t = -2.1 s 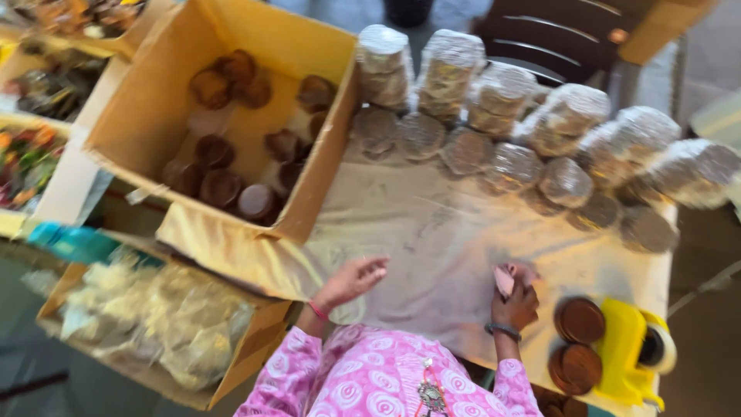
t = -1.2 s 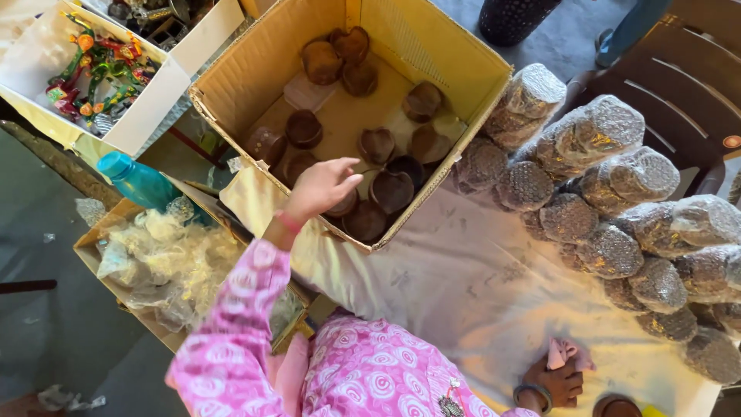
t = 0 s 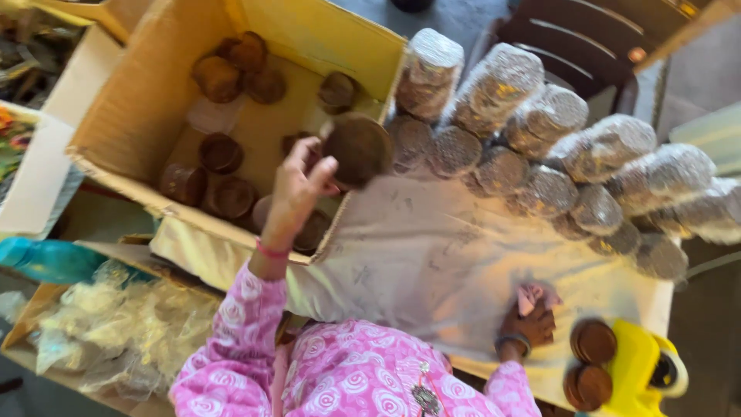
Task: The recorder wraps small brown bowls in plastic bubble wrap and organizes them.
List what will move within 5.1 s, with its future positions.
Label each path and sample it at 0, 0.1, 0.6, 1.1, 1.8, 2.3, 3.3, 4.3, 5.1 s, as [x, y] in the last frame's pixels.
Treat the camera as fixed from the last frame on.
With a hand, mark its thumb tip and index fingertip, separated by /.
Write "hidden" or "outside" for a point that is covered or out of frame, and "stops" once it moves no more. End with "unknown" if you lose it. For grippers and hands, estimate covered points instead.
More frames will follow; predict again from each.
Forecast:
small brown bowl: [355, 151] [412, 198] [459, 253] [476, 252] [476, 252] [478, 267] [481, 267] [497, 261] [496, 260]
pink cloth: [534, 298] [535, 298] [532, 301] [536, 301] [464, 256] [470, 273] [468, 282] [479, 273] [460, 284]
left hand: [331, 160]/[327, 142] [386, 198]/[387, 186] [447, 249]/[442, 243] [431, 250]/[429, 239] [428, 254]/[425, 239] [478, 269]/[464, 238] [471, 263]/[470, 241] [486, 259]/[476, 234] [485, 258]/[476, 232]
right hand: [519, 298]/[545, 298] [519, 300]/[547, 297] [515, 307]/[540, 300] [533, 310]/[546, 291] [460, 271]/[459, 259] [473, 259]/[462, 255] [462, 271]/[458, 256] [477, 272]/[484, 262] [461, 285]/[463, 262]

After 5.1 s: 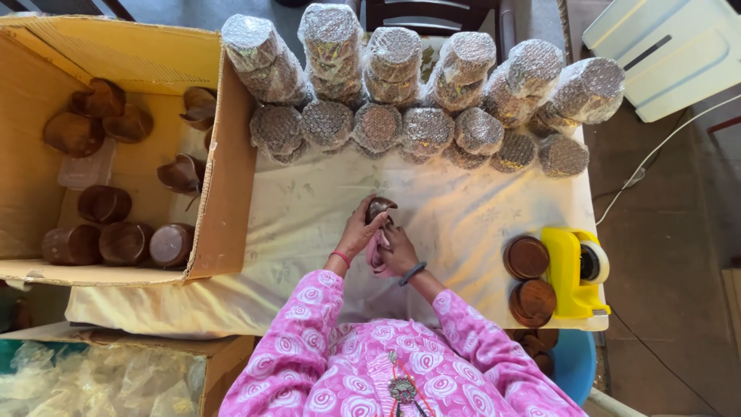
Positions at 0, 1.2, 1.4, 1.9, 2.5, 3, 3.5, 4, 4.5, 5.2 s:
small brown bowl: [380, 212] [396, 231] [397, 228] [386, 219] [387, 219] [388, 215] [386, 216] [392, 216] [391, 216] [388, 224]
pink cloth: [379, 247] [415, 217] [397, 225] [388, 241] [385, 240] [384, 241] [381, 235] [392, 239] [398, 217] [404, 215]
left hand: [386, 214]/[376, 193] [378, 223]/[374, 217] [373, 222]/[374, 219] [391, 217]/[389, 198] [389, 218]/[390, 202] [391, 211]/[393, 198] [392, 207]/[394, 195] [391, 214]/[384, 196] [394, 212]/[386, 200] [392, 220]/[387, 204]
right hand: [380, 247]/[376, 225] [411, 227]/[416, 208] [391, 256]/[388, 239] [385, 238]/[382, 224] [381, 239]/[377, 230] [382, 231]/[379, 222] [381, 250]/[374, 229] [382, 243]/[382, 227] [390, 240]/[388, 225] [404, 222]/[399, 199]

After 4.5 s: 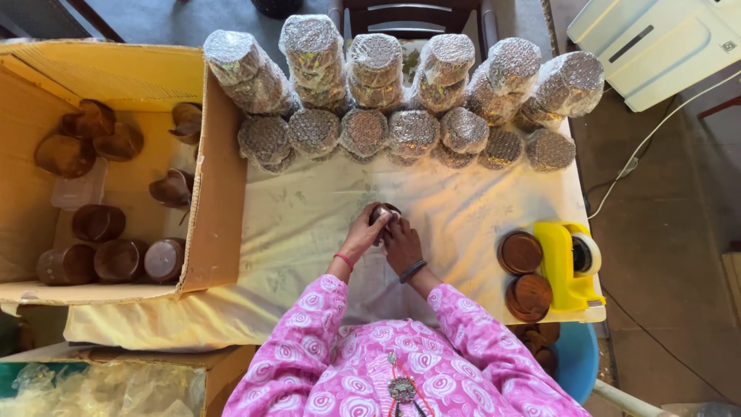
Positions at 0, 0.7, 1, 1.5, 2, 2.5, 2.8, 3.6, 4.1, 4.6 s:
small brown bowl: [384, 218] [382, 225] [381, 226] [383, 229] [379, 236] [377, 235] [381, 233] [384, 232] [398, 221] [386, 235]
pink cloth: [393, 219] [398, 217] [400, 219] [400, 215] [386, 226] [386, 213] [394, 210] [401, 250] [406, 242] [388, 220]
left hand: [388, 215]/[380, 203] [386, 222]/[381, 207] [385, 227]/[381, 210] [380, 235]/[374, 219] [380, 237]/[378, 227] [373, 237]/[373, 229] [366, 240]/[366, 231] [369, 243]/[370, 231] [400, 236]/[390, 208] [396, 238]/[390, 223]
right hand: [386, 243]/[383, 227] [398, 224]/[392, 202] [395, 228]/[399, 211] [403, 222]/[398, 204] [383, 235]/[390, 223] [381, 220]/[389, 206] [388, 205]/[390, 210] [405, 223]/[405, 224] [393, 246]/[396, 229] [391, 227]/[390, 211]

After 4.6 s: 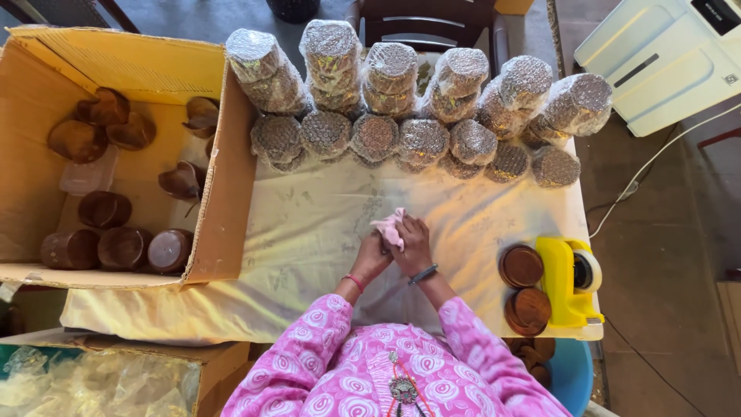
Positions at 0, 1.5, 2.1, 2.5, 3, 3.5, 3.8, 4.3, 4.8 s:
small brown bowl: [387, 242] hidden [389, 241] [394, 234] [389, 245] [383, 241] [389, 233] [390, 233] [404, 252]
pink cloth: [391, 228] [377, 234] [414, 239] [414, 232] [396, 232] [383, 211] [421, 216] [402, 223] [422, 236]
left hand: [397, 246]/[391, 231] [386, 241]/[384, 238] [372, 251]/[379, 228] [401, 263]/[387, 210] [401, 257]/[388, 217] [392, 254]/[384, 226] [390, 254]/[381, 223] [397, 252]/[382, 215] [399, 255]/[394, 249]
right hand: [393, 235]/[394, 218] [381, 244]/[378, 226] [406, 224]/[407, 222] [402, 235]/[409, 221] [398, 235]/[405, 223] [382, 216]/[388, 204] [412, 210]/[415, 209] [401, 229]/[397, 215] [418, 234]/[418, 233]

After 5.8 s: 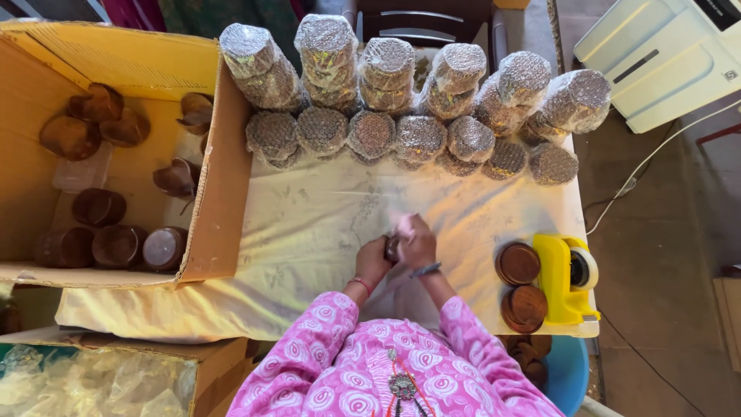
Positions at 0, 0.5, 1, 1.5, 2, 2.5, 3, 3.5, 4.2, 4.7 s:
small brown bowl: [394, 248] [384, 230] [389, 225] [385, 217] [383, 221] [381, 226] [378, 226] [373, 224] [382, 233] [386, 231]
pink cloth: [404, 228] [408, 220] [387, 230] [388, 241] [386, 235] [383, 241] [382, 244] [402, 215] [401, 220] [407, 219]
left hand: [389, 253]/[388, 243] [372, 216]/[367, 206] [376, 217]/[376, 206] [380, 210]/[388, 201] [374, 204]/[385, 196] [369, 206]/[388, 214] [369, 206]/[390, 213] [356, 205]/[380, 211] [377, 221]/[389, 223] [382, 225]/[383, 205]
right hand: [399, 229]/[401, 221] [400, 220]/[410, 210] [376, 248]/[383, 227] [387, 232]/[388, 227] [386, 228]/[383, 218] [383, 236]/[378, 224] [375, 238]/[376, 230] [407, 222]/[407, 207] [393, 219]/[401, 213] [402, 217]/[404, 215]

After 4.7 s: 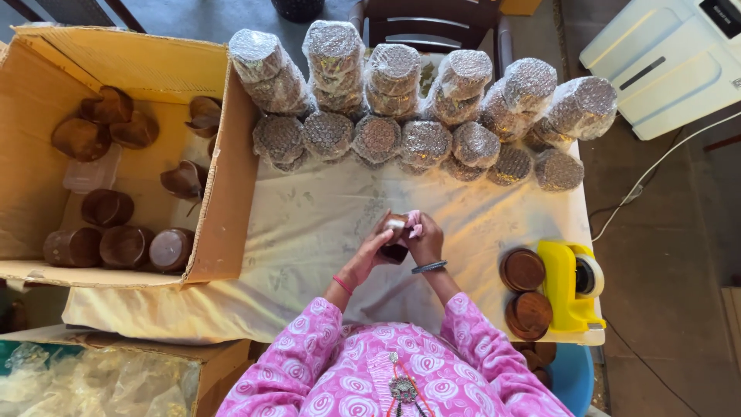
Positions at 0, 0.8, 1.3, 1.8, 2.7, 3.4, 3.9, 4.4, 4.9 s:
small brown bowl: [393, 237] [386, 243] [382, 241] [388, 247] [380, 237] [375, 237] [371, 238] [384, 244] [388, 251]
pink cloth: [413, 225] [397, 250] [389, 260] [402, 228] [408, 237] [373, 243] [392, 243] [402, 226] [404, 227]
left hand: [389, 231]/[390, 211] [379, 225]/[391, 229] [377, 232]/[381, 220] [379, 233]/[390, 228] [369, 231]/[383, 241] [361, 227]/[380, 225] [356, 230]/[363, 215] [374, 235]/[387, 230] [381, 234]/[393, 236]
right hand: [409, 223]/[411, 221] [394, 250]/[392, 235] [390, 259]/[388, 249] [396, 233]/[400, 218] [399, 241]/[409, 232] [383, 251]/[377, 237] [395, 247]/[395, 245] [393, 235]/[400, 226] [402, 236]/[402, 217]

